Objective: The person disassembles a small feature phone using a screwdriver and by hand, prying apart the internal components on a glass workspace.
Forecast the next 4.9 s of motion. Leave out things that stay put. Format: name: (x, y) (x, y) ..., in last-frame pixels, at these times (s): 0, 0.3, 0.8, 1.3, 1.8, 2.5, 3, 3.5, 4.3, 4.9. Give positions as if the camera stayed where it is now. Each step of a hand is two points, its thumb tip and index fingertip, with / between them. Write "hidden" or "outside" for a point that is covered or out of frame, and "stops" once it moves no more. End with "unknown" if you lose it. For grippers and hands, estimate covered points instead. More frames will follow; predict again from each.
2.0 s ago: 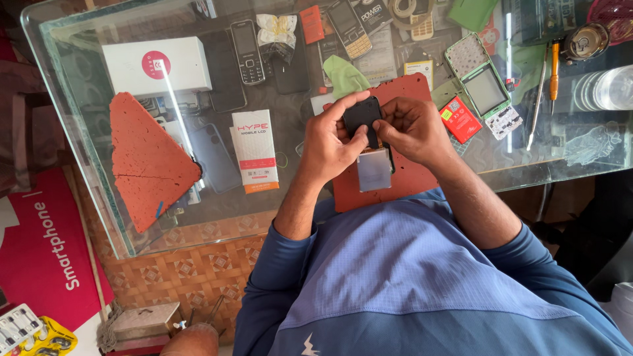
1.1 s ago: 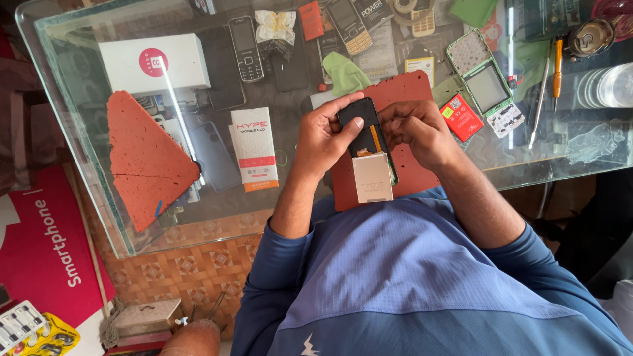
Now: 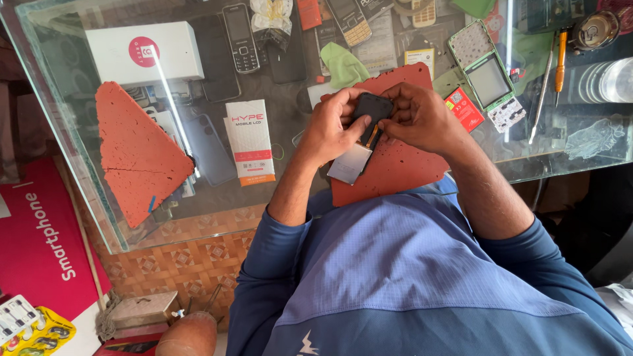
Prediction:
opened black feature phone with loose LCD: (360, 133) (361, 133) (362, 133) (361, 133) (364, 122) (364, 125) (365, 126) (366, 127) (370, 119) (367, 128)
metal pry tool: (541, 97) (541, 97) (541, 97) (541, 97) (549, 75) (433, 108) (412, 160) (412, 149) (445, 110) (386, 83)
small black plastic cover plate: (373, 107) (374, 106) (373, 107) (370, 107) (361, 93) (359, 95) (361, 96) (361, 96) (361, 91) (367, 99)
left hand: (367, 120)/(367, 99) (368, 120)/(368, 101) (367, 120)/(370, 91) (366, 126)/(375, 78) (358, 112)/(354, 77) (364, 114)/(359, 76) (355, 117)/(359, 76) (360, 116)/(359, 75) (363, 108)/(359, 72) (371, 112)/(370, 93)
right hand: (383, 124)/(380, 103) (381, 126)/(381, 107) (380, 128)/(379, 100) (378, 125)/(378, 90) (541, 104)/(560, 109) (433, 107)/(430, 105) (381, 136)/(386, 132) (380, 126)/(390, 129) (418, 102)/(418, 101) (380, 113)/(381, 107)

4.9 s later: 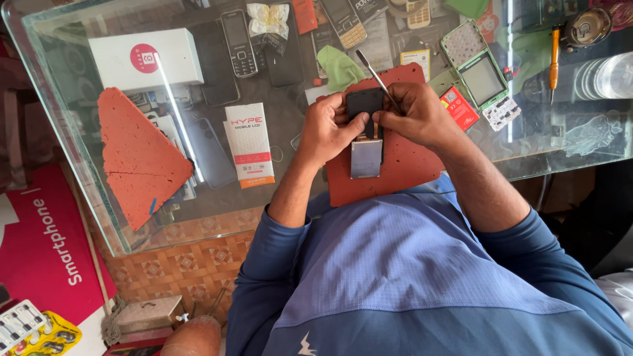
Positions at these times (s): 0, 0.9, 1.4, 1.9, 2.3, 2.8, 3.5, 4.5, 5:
metal pry tool: (382, 86) (382, 89) (382, 90) (387, 90) (387, 84) (434, 64) (409, 81) (433, 102) (375, 107)
small black plastic cover plate: (364, 102) (362, 102) (362, 104) (357, 99) (353, 101) (344, 118) (337, 126) (342, 126) (350, 128)
left hand: (368, 115)/(367, 96) (361, 114)/(364, 101) (367, 115)/(367, 102) (360, 109)/(359, 82) (363, 109)/(347, 88) (353, 117)/(344, 102) (350, 119)/(348, 116) (350, 133)/(343, 106) (362, 149)/(352, 106)
right hand: (377, 116)/(378, 109) (381, 115)/(378, 116) (380, 118)/(388, 120) (389, 118)/(374, 112) (381, 114)/(375, 106) (425, 66)/(420, 70) (374, 102)/(386, 93) (408, 131)/(425, 117) (359, 132)/(373, 114)

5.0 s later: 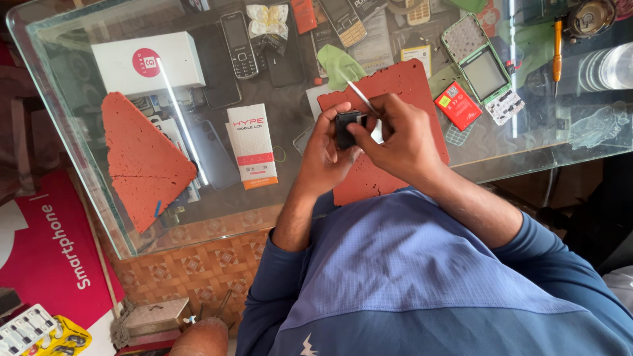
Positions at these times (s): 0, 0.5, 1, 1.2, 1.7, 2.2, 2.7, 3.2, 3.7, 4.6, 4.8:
opened black feature phone with loose LCD: (357, 130) (372, 140) (371, 149) (376, 157) (381, 164) (386, 165) (387, 159) (376, 136) (366, 134) (360, 159) (357, 159)
metal pry tool: (369, 105) (401, 97) (405, 117) (410, 116) (421, 124) (443, 107) (442, 91) (431, 107) (427, 113) (492, 153) (481, 156)
small black plastic cover plate: (346, 127) hidden hidden hidden hidden hidden hidden hidden (368, 100) (352, 132) (351, 132)
left hand: (360, 147)/(348, 104) (346, 134)/(349, 106) (356, 146)/(356, 119) (361, 150)/(364, 126) (365, 158)/(366, 133) (369, 158)/(367, 127) (371, 161)/(382, 148) (374, 164)/(377, 128) (370, 172)/(361, 122) (372, 146)/(355, 123) (373, 147)/(359, 120)
right hand: (356, 130)/(369, 112) (388, 126)/(390, 110) (388, 147)/(391, 139) (391, 146)/(394, 136) (399, 154)/(400, 139) (409, 143)/(412, 138) (409, 130)/(413, 127) (399, 126)/(412, 87) (392, 143)/(421, 132) (425, 144)/(453, 133) (411, 146)/(428, 141)

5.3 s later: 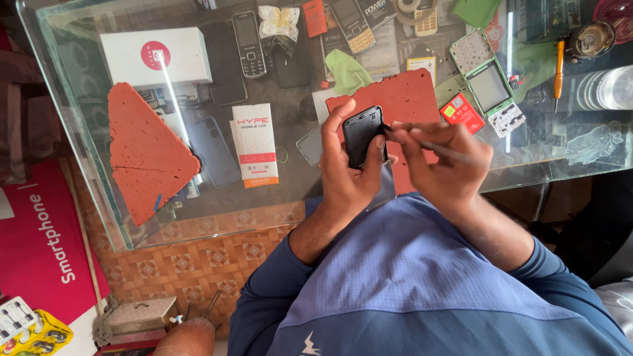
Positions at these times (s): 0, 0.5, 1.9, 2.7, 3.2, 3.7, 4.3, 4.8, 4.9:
opened black feature phone with loose LCD: (368, 150) (366, 149) (370, 152) (365, 155) (369, 159) (370, 161) (371, 163) stops
metal pry tool: (435, 148) (454, 163) (467, 165) (469, 134) (490, 154) (477, 163) (452, 138) (456, 97) (452, 95)
small black plastic cover plate: (363, 126) (359, 126) (363, 126) (359, 130) (363, 136) (365, 139) (367, 141) (373, 144) (374, 144)
left hand: (378, 141)/(352, 105) (378, 139)/(359, 109) (382, 141)/(363, 107) (378, 145)/(359, 113) (383, 152)/(365, 119) (383, 153)/(366, 120) (385, 157)/(369, 123) (389, 161)/(378, 123) (387, 162)/(379, 126)
right hand: (400, 134)/(416, 136) (399, 135)/(416, 140) (410, 139)/(430, 143) (410, 128)/(427, 130) (428, 134)/(446, 134) (415, 137)/(434, 138) (410, 133)/(426, 135) (430, 106)/(431, 111) (429, 105)/(428, 110)

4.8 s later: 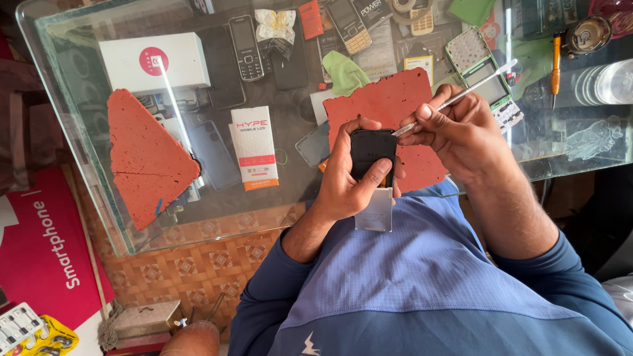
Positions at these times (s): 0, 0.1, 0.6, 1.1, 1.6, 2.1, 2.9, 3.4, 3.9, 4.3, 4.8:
opened black feature phone with loose LCD: (373, 169) (373, 169) (363, 161) (362, 165) (368, 161) (374, 162) (370, 160) (370, 160) (369, 164) (366, 166) (364, 162)
metal pry tool: (455, 98) (451, 96) (435, 68) (437, 119) (473, 189) (451, 197) (430, 209) (452, 186) (420, 156) (408, 166) (397, 164)
small black plastic cover plate: (373, 145) (374, 145) (363, 134) (363, 137) (363, 131) (367, 131) (360, 130) (363, 132) stops
left hand: (389, 162)/(378, 125) (387, 164)/(379, 128) (379, 154)/(364, 114) (370, 148)/(373, 122) (374, 156)/(358, 107) (338, 136)/(365, 116) (358, 135)/(357, 110) (360, 139)/(362, 118) (372, 162)/(369, 115) (374, 159)/(371, 116) (368, 155)/(366, 117)
right hand: (429, 107)/(431, 112) (428, 107)/(428, 111) (443, 100)/(457, 94) (417, 129)/(417, 128) (411, 160)/(416, 159) (392, 164)/(400, 165) (380, 169)/(397, 171) (394, 168)/(398, 163) (397, 158)/(397, 138) (389, 161)/(383, 141) (387, 156)/(386, 140)

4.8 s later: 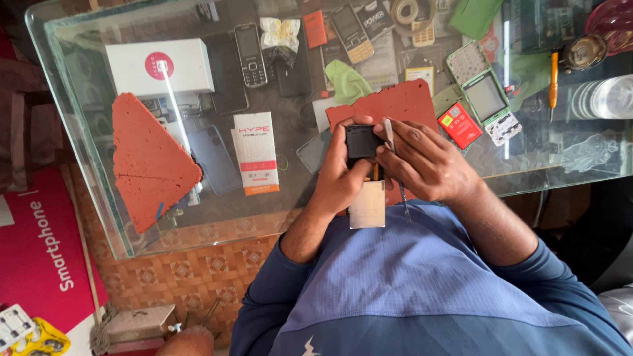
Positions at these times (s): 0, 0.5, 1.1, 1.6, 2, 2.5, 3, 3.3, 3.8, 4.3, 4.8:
opened black feature phone with loose LCD: (365, 168) (363, 165) (368, 171) (374, 173) (383, 176) (386, 181) (390, 182) (387, 184) (398, 186) (379, 176) (369, 173)
metal pry tool: (398, 170) (440, 137) (448, 175) (433, 167) (435, 170) (436, 174) (437, 175) (442, 183) (449, 193) (463, 183) (465, 222)
small black plastic cover plate: (363, 141) (406, 100) (395, 120) stops
left hand: (369, 161)/(367, 124) (369, 163)/(366, 121) (380, 166)/(374, 135) (387, 167)/(377, 139) (399, 177)/(388, 154) (400, 181)/(389, 159) (402, 180)/(393, 162) (402, 183)/(389, 163) (403, 185)/(395, 172) (392, 172)/(370, 132) (384, 168)/(367, 146)
right hand: (388, 162)/(388, 147) (427, 111)/(432, 108) (421, 156)/(414, 145) (397, 168)/(396, 157) (406, 174)/(406, 163) (406, 176)/(405, 164) (410, 174)/(410, 166) (418, 177)/(416, 166) (419, 165)/(420, 157) (443, 160)/(440, 143) (411, 181)/(429, 182)

